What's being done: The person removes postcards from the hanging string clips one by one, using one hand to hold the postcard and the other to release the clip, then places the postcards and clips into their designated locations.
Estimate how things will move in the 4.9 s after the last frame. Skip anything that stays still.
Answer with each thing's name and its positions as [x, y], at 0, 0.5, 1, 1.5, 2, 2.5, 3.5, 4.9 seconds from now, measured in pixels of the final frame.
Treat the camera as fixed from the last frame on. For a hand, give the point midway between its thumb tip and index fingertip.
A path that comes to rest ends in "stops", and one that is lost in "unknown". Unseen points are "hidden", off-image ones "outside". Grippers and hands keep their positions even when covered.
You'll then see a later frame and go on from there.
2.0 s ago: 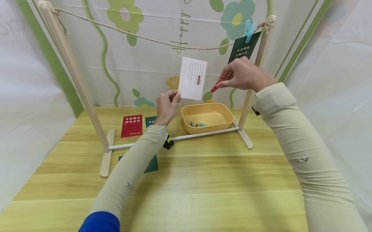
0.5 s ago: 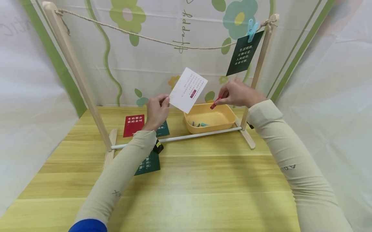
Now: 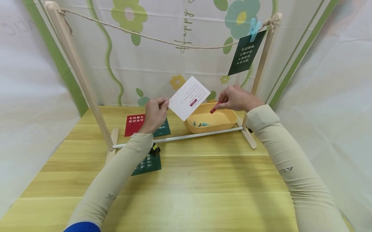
white postcard: [189, 98] [189, 109] [188, 118] [188, 131] [185, 143] [183, 150] [181, 153] [182, 155]
red clip: [215, 108] [214, 113] [213, 116] [211, 118] [209, 119] [209, 120] [207, 122] [207, 124]
left hand: [169, 101] [168, 109] [168, 117] [169, 127] [168, 138] [166, 143] [166, 146] [174, 137]
right hand: [219, 108] [218, 113] [216, 115] [216, 118] [214, 119] [214, 120] [212, 122] [213, 118]

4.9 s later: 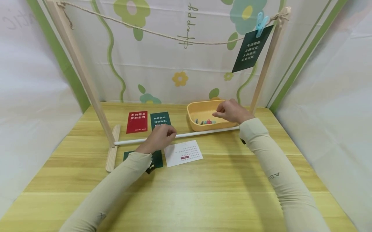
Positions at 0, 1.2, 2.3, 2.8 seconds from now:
left hand: [176, 135] [187, 119] [195, 105] [201, 99]
right hand: [216, 116] [221, 105] [236, 78] [247, 58]

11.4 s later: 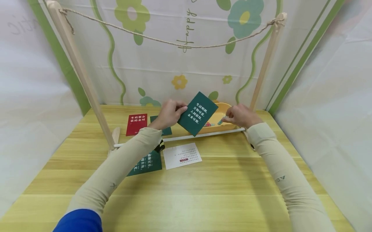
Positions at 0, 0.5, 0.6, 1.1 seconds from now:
dark green postcard with four text lines: [198, 114] [205, 129] [207, 132] hidden
left hand: [188, 109] [198, 121] [200, 124] unknown

